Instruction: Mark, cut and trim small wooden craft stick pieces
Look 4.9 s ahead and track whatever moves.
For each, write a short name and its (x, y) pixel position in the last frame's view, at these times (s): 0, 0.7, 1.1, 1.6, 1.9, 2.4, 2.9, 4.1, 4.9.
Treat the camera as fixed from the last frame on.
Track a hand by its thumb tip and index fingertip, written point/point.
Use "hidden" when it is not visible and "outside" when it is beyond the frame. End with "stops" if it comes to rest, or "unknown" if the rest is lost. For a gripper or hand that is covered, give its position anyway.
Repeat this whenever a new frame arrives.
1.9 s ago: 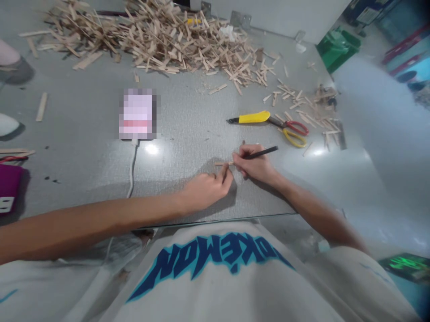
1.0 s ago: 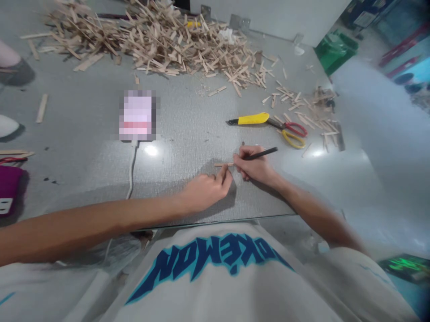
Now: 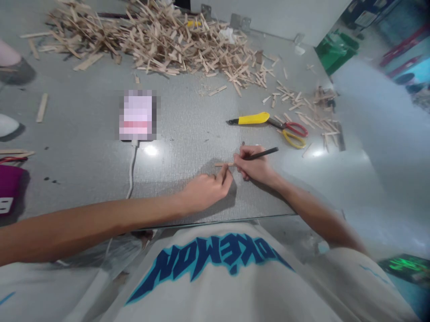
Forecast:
black pen: (259, 155) (266, 155) (265, 164) (248, 162) (237, 143) (241, 139) (254, 136) (327, 134) (251, 155)
small wooden craft stick: (224, 165) (232, 161) (218, 143) (222, 124) (222, 127) (223, 129) (224, 127) hidden (233, 157)
left hand: (214, 181)/(226, 172) (203, 174)/(221, 166) (200, 150)/(215, 146) (213, 138)/(224, 130) (207, 138)/(219, 135) (213, 143)/(221, 138) (211, 139)/(218, 136) (215, 140)/(220, 134) (214, 163)/(221, 157)
right hand: (229, 155)/(245, 165) (235, 147)/(243, 155) (243, 156)/(247, 162) (251, 151)/(242, 144) (251, 141)/(241, 127) (258, 136)/(250, 121) (267, 130)/(262, 121) (330, 132)/(326, 128) (233, 147)/(229, 145)

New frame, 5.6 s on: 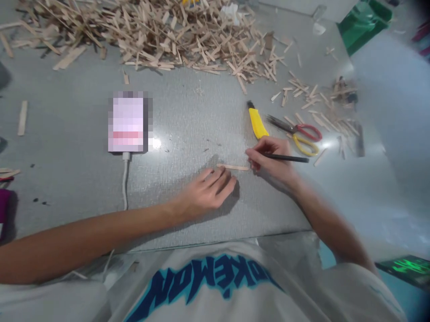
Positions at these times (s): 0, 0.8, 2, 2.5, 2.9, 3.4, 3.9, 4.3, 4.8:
black pen: (281, 157) (262, 168) (262, 165) stops
small wooden craft stick: (232, 167) (224, 170) stops
right hand: (244, 149)/(252, 156) (226, 167)/(243, 177) (226, 163)/(243, 174) stops

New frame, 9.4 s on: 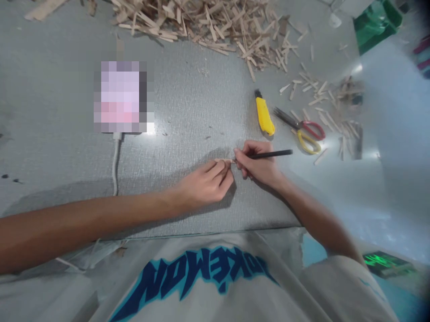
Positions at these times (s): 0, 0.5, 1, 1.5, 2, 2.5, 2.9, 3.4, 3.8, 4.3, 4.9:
black pen: (265, 155) (264, 154) (266, 153) (267, 156) (264, 152) (264, 154) (263, 156) (264, 155) (278, 136) (276, 118) (291, 130)
small wooden craft stick: (226, 160) (225, 161) (226, 160) (228, 161) (225, 160) (226, 161) (225, 160) (226, 160) (234, 161) (235, 161) (229, 161)
left hand: (226, 174)/(229, 169) (225, 174)/(229, 170) (225, 174)/(230, 172) (225, 173)/(228, 171) (227, 173)/(227, 169) (226, 172)/(227, 169) (226, 174)/(227, 171) (226, 173)/(228, 171) (225, 174)/(228, 169) (225, 175)/(227, 172) (215, 176)/(225, 173)
right hand: (231, 149)/(245, 163) (228, 151)/(244, 164) (232, 150)/(247, 164) (233, 149)/(246, 163) (229, 148)/(244, 163) (229, 151)/(246, 164) (229, 151)/(244, 163) (228, 154)/(246, 165) (267, 123)/(281, 104) (300, 117)/(291, 100) (270, 112)/(260, 112)

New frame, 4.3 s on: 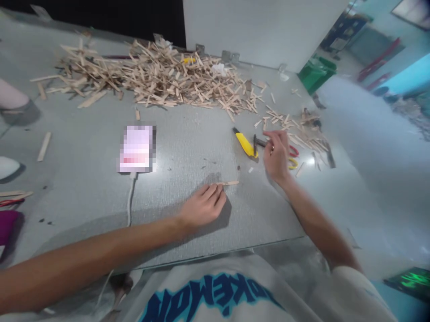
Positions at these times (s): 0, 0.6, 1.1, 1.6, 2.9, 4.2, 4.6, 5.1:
black pen: (255, 146) (268, 152) stops
yellow utility knife: (245, 144) (246, 147) (270, 148) (258, 173) (253, 180) (255, 188) (257, 185) (255, 197)
small wooden craft stick: (228, 183) (223, 184) (220, 173) (227, 180) stops
left hand: (221, 197)/(222, 194) (212, 199)/(221, 195) (218, 191)/(223, 183) (216, 194)/(228, 183) (219, 196)/(229, 183) (217, 201)/(234, 188) (218, 198)/(233, 186) (220, 194)/(225, 183)
right hand: (272, 143)/(262, 132) (251, 142)/(243, 142) (258, 139)/(247, 144) (229, 172)/(233, 177) (230, 173)/(231, 177) (232, 179)/(235, 184) (233, 178)/(236, 184) (233, 183)/(234, 189)

